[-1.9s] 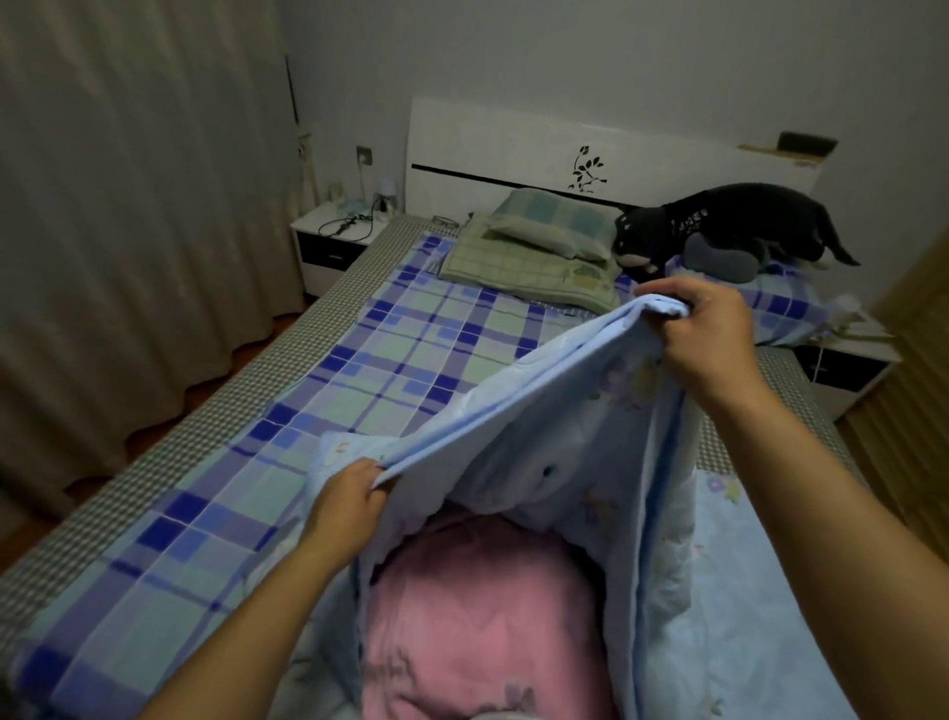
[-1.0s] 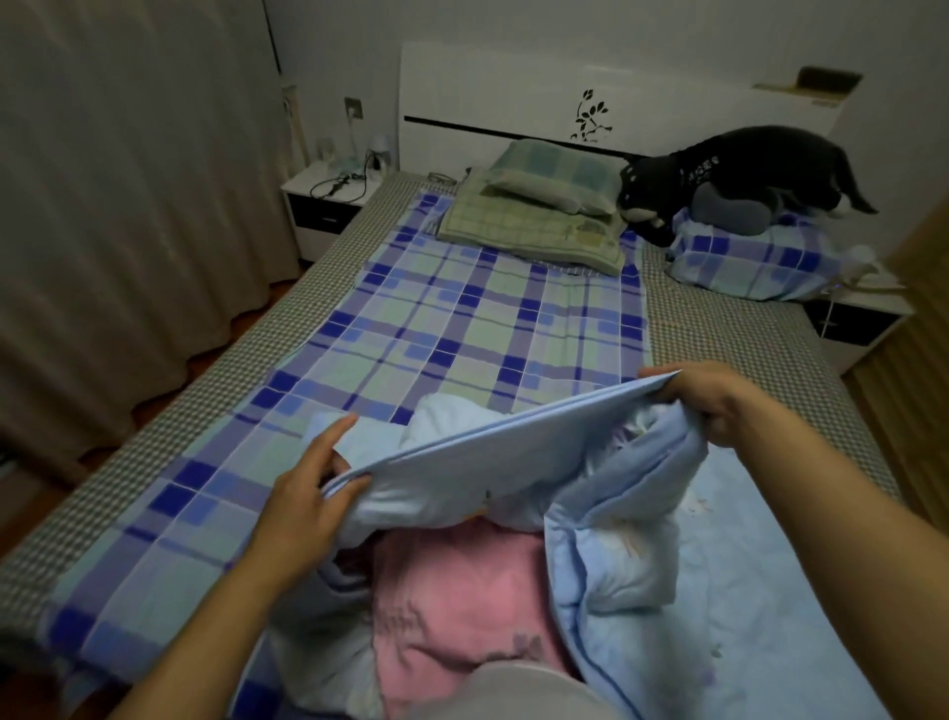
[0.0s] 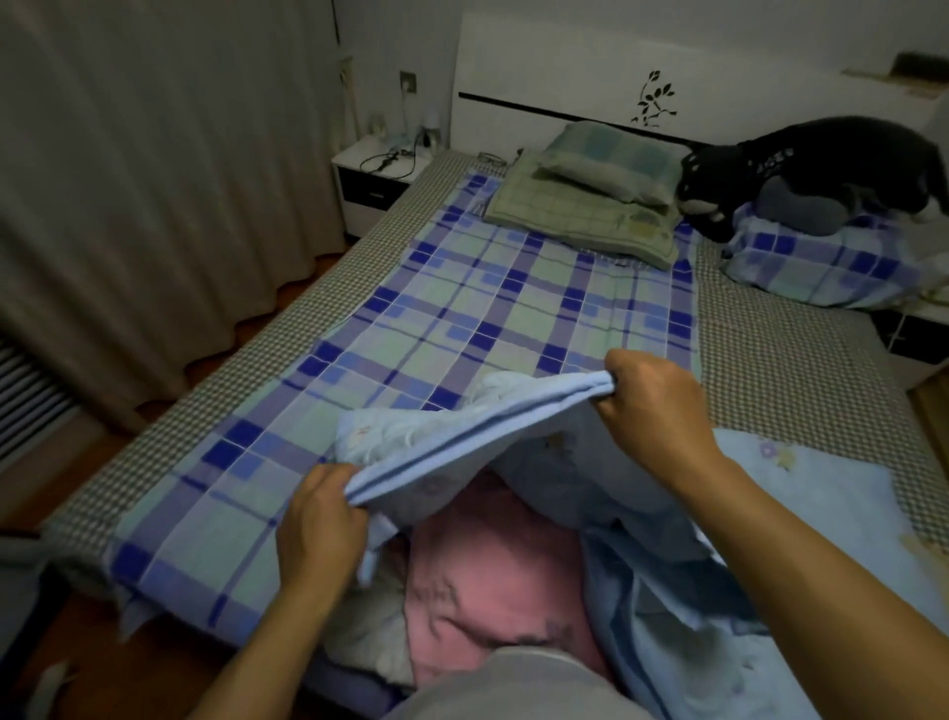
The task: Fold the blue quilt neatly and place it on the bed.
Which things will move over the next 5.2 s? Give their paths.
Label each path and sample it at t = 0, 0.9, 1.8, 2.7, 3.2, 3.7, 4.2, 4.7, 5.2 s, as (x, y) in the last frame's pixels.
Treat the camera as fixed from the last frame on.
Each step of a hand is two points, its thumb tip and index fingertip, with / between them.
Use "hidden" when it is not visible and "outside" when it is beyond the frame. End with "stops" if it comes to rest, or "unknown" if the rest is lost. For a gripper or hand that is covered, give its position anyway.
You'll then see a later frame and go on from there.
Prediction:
light blue floral quilt: (623, 497) (555, 558) (491, 587) (488, 584) (486, 581) (486, 583) (484, 588) (415, 570) (407, 537)
left hand: (341, 513)/(354, 489) outside/(218, 706) outside/(225, 686) outside/(241, 661) outside/(240, 682) outside/(255, 713) outside (325, 565)/(353, 543) (259, 523)/(249, 546)
right hand: (601, 382)/(624, 395) outside/(567, 703) outside outside outside outside outside (372, 579)/(339, 584) (506, 363)/(492, 375)

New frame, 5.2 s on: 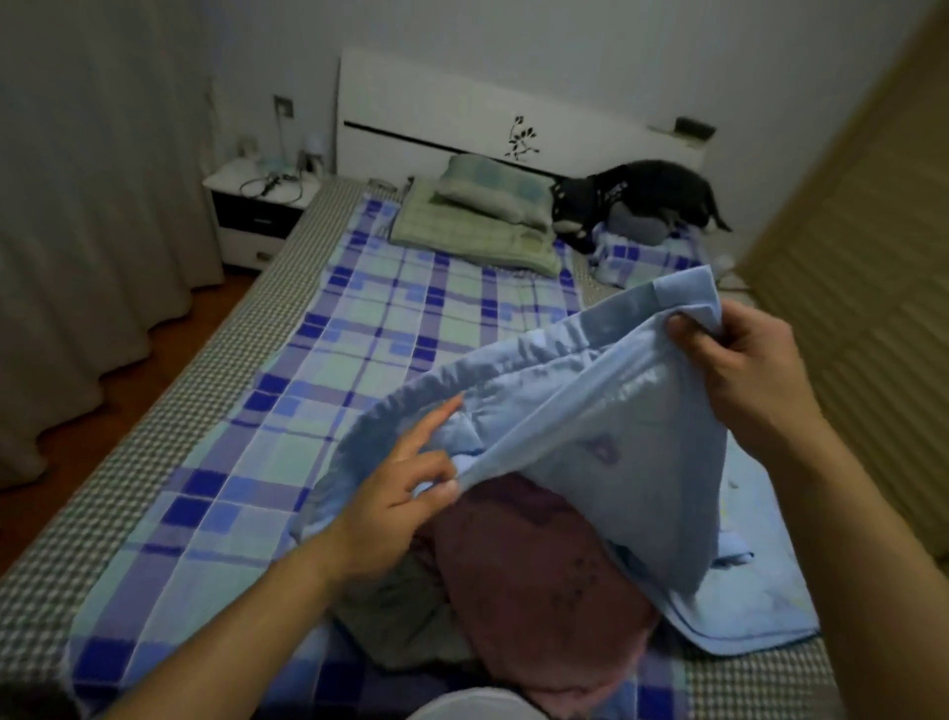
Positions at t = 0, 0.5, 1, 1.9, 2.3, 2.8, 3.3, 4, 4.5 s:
light blue floral quilt: (623, 438) (550, 472) (547, 487) (573, 523) (593, 436) (439, 265) (419, 466) (415, 483) (556, 481)
left hand: (464, 481)/(452, 504) (477, 429)/(472, 399) (421, 497)/(429, 483) (446, 514)/(422, 483) (390, 569)/(399, 541) (52, 88)/(26, 67) (137, 507)/(173, 528) (49, 484)/(25, 427) (550, 627)/(527, 587)
right hand: (669, 318)/(659, 327) (466, 410)/(520, 413) (462, 466)/(443, 496) (469, 498)/(479, 505) (668, 210)/(669, 221) (674, 10)/outside (125, 567)/(115, 564) (445, 612)/(449, 591) (660, 655)/(653, 655)

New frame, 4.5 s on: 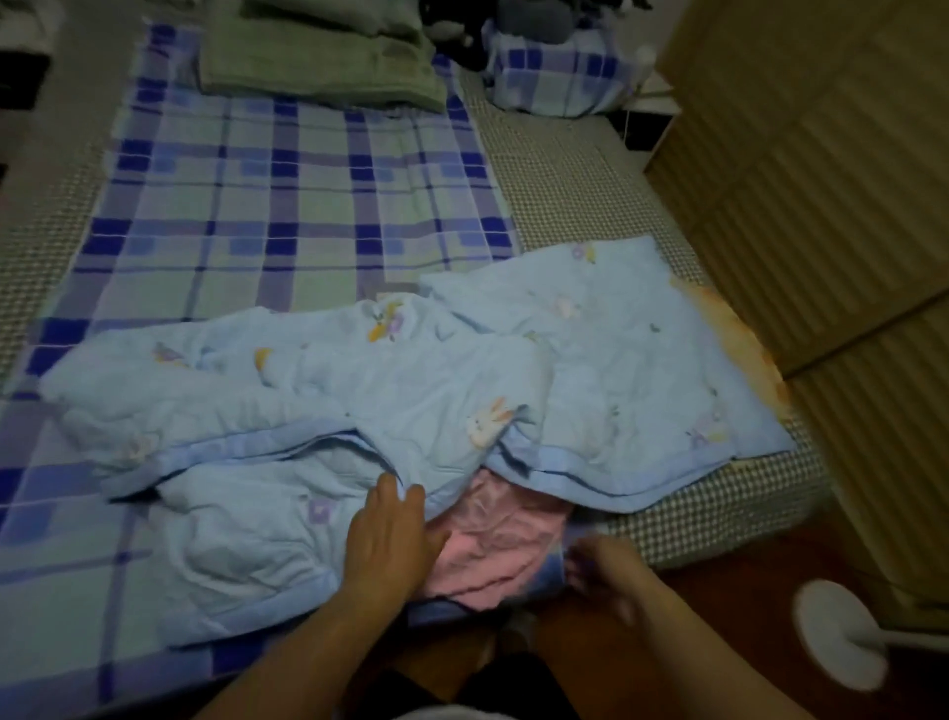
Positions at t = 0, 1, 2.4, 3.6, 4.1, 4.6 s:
light blue floral quilt: (437, 393) (510, 400) (518, 413) (456, 437) (455, 451) (471, 445)
left hand: (447, 564)/(416, 526) (315, 596)/(331, 560) (295, 582)/(294, 556) (382, 584)/(371, 566) (352, 659)/(370, 619) (533, 600)/(481, 563)
right hand: (574, 551)/(567, 552) (632, 530)/(626, 531) (551, 527)/(543, 522) (656, 515)/(668, 520) (645, 529)/(660, 529) (600, 535)/(598, 529)

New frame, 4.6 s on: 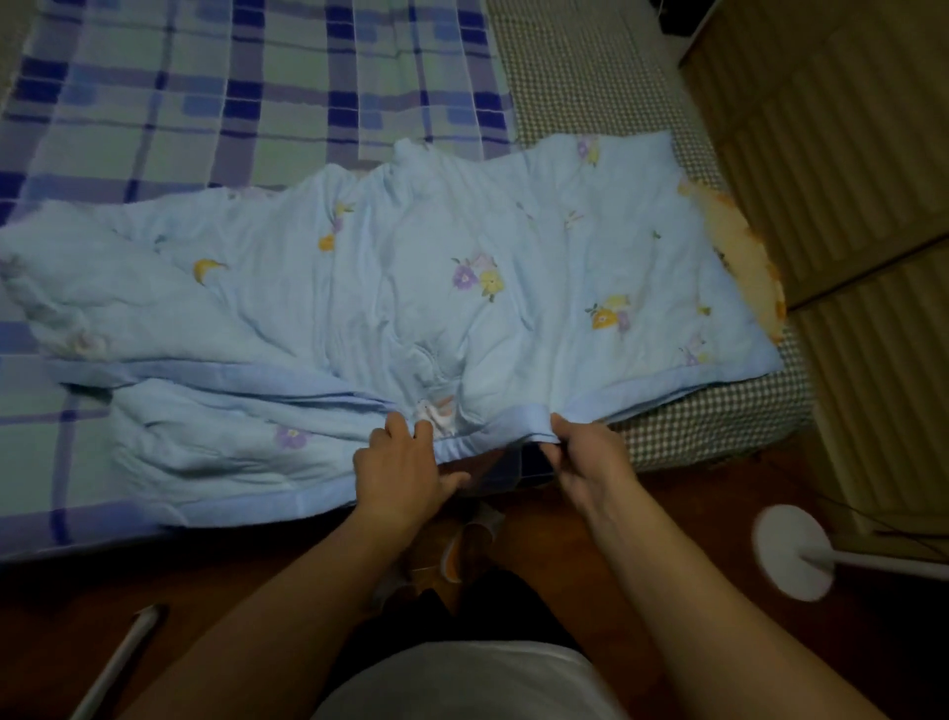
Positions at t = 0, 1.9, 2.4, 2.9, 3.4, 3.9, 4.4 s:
light blue floral quilt: (415, 319) (598, 274) (567, 248) (458, 236) (387, 272) (381, 294) (366, 289)
left hand: (468, 478)/(418, 441) (445, 303)/(408, 339) (361, 262)/(318, 302) (418, 346)/(385, 372) (382, 345)/(394, 376) (371, 424)/(368, 435) (362, 344)/(354, 374)

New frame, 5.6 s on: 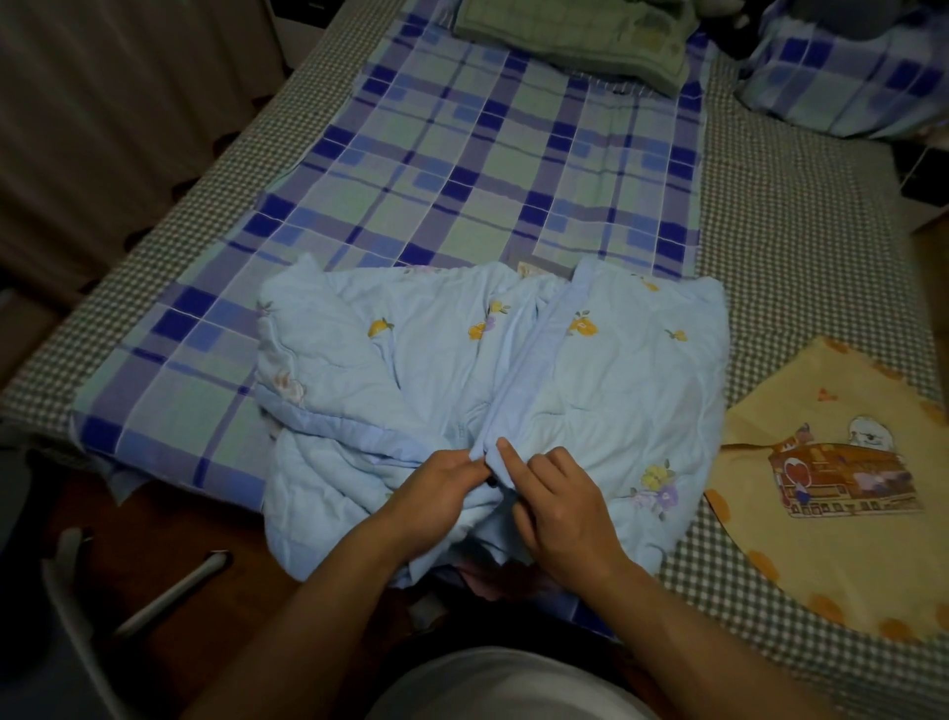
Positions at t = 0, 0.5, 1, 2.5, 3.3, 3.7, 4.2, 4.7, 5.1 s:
light blue floral quilt: (497, 401) (494, 410) (486, 420) (533, 528) (344, 464) (350, 567) (685, 148) hidden hidden
left hand: (502, 449)/(487, 496) (514, 462)/(513, 499) (510, 497)/(521, 531) (426, 582)/(445, 571) (337, 507)/(348, 536) (532, 408)/(538, 387) unknown
right hand: (525, 484)/(507, 437) (524, 486)/(514, 448) (529, 497)/(517, 452) (459, 605)/(440, 531) (346, 576)/(325, 529) (540, 438)/(623, 277) outside unknown

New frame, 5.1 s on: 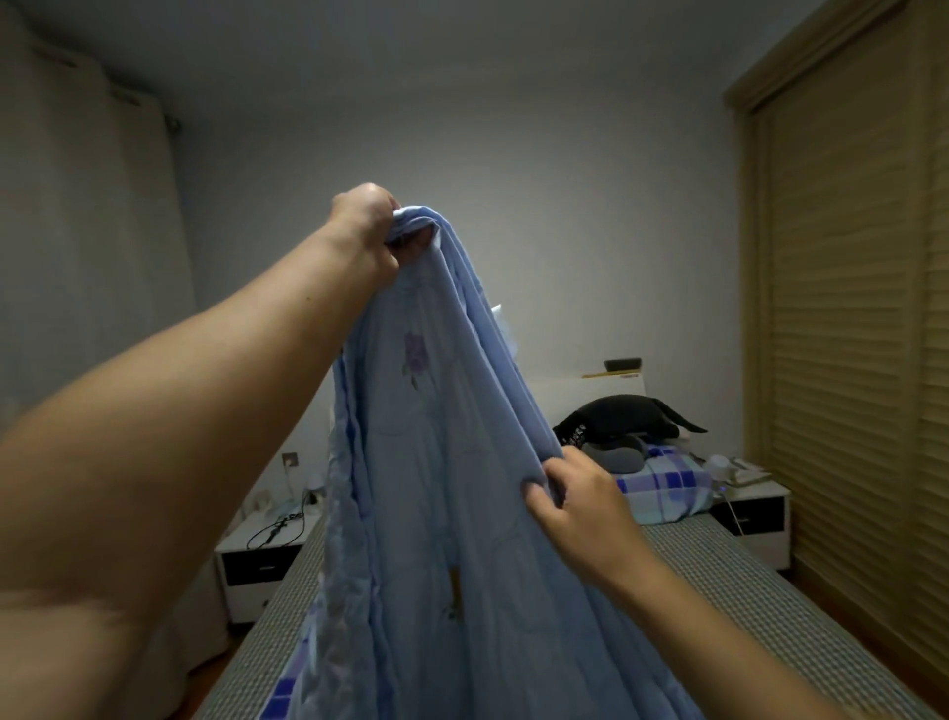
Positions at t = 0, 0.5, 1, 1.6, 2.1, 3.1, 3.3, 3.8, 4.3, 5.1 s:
light blue floral quilt: (452, 520) (422, 555) (390, 581) (390, 590) (397, 603) (419, 629) (422, 620) (399, 622) (347, 599) (390, 709)
left hand: (399, 222)/(410, 210) (306, 251)/(314, 235) (301, 263)/(317, 249) (343, 285)/(359, 276) (383, 300)/(374, 315) (366, 328)/(368, 318) (352, 320)/(358, 308) (101, 366)/(112, 350) (116, 474)/(130, 455) outside
right hand: (521, 477)/(537, 501) (537, 524)/(548, 511) (513, 622)/(528, 602) (453, 570)/(464, 548) (493, 560)/(492, 561) (493, 641)/(503, 613) (557, 636)/(552, 608) (571, 492)/(553, 472) (465, 451)/(472, 453) outside

